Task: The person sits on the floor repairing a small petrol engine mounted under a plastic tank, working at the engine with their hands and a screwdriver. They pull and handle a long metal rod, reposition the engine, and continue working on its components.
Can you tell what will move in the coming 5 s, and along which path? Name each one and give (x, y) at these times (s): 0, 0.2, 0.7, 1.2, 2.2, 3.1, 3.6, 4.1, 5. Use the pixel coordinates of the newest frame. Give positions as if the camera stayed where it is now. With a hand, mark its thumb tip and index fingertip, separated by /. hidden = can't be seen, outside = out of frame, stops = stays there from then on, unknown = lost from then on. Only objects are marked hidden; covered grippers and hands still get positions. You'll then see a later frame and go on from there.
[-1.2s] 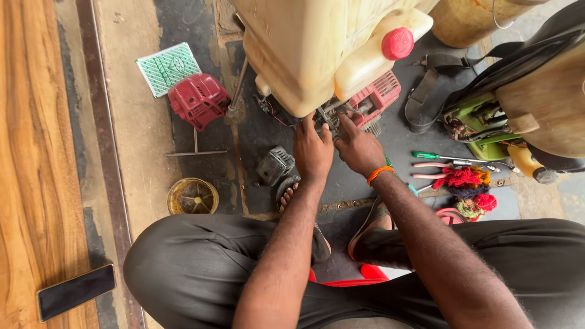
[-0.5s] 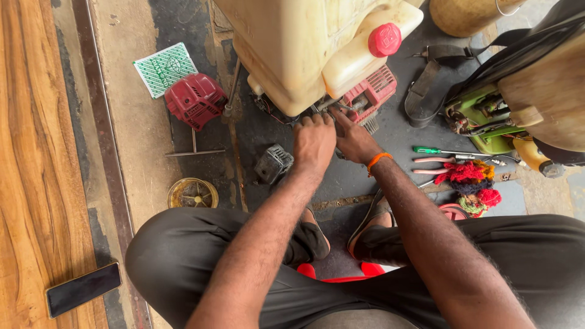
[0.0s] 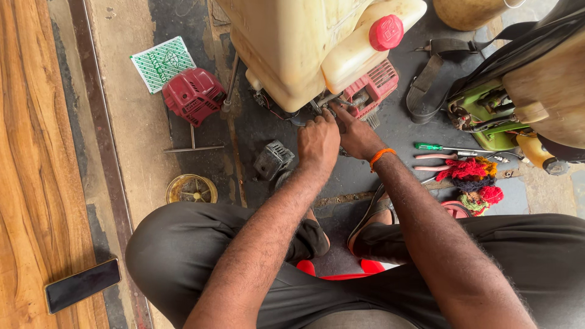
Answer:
left hand: (329, 130)/(320, 109) (328, 128)/(321, 108) (329, 130)/(322, 108) (330, 131)/(322, 107) (330, 131)/(323, 107) (251, 94)/(261, 103) (256, 82)/(250, 84) (256, 93)/(260, 107) (243, 86)/(252, 96)
right hand: (331, 132)/(333, 103) (331, 133)/(335, 103) (333, 134)/(334, 102) (334, 130)/(335, 104) (341, 123)/(333, 103) (488, 172)/(483, 131) (492, 175)/(506, 143) (486, 182)/(502, 153) (478, 184)/(492, 154)

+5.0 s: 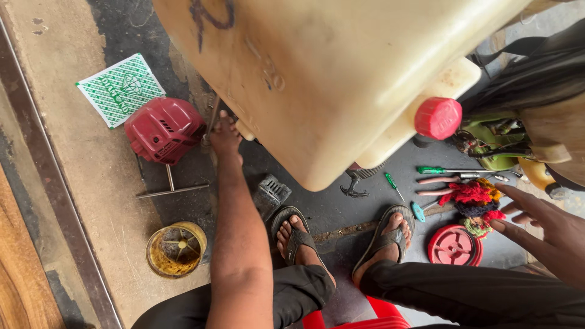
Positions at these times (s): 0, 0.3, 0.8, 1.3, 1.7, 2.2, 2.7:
small thin metal bolt: hidden hidden hidden hidden hidden (267, 142) (313, 133)
left hand: (222, 106)/(232, 115) (235, 111)/(240, 125) (238, 109)/(237, 113) (230, 110)/(239, 126) (234, 109)/(243, 130) (279, 141)/(282, 143) (329, 140)/(303, 120)
right hand: (491, 224)/(502, 186) (492, 228)/(502, 194) (484, 227)/(492, 189) (482, 224)/(489, 187) (478, 227)/(483, 189) (418, 234)/(415, 196) (340, 193)/(327, 169)

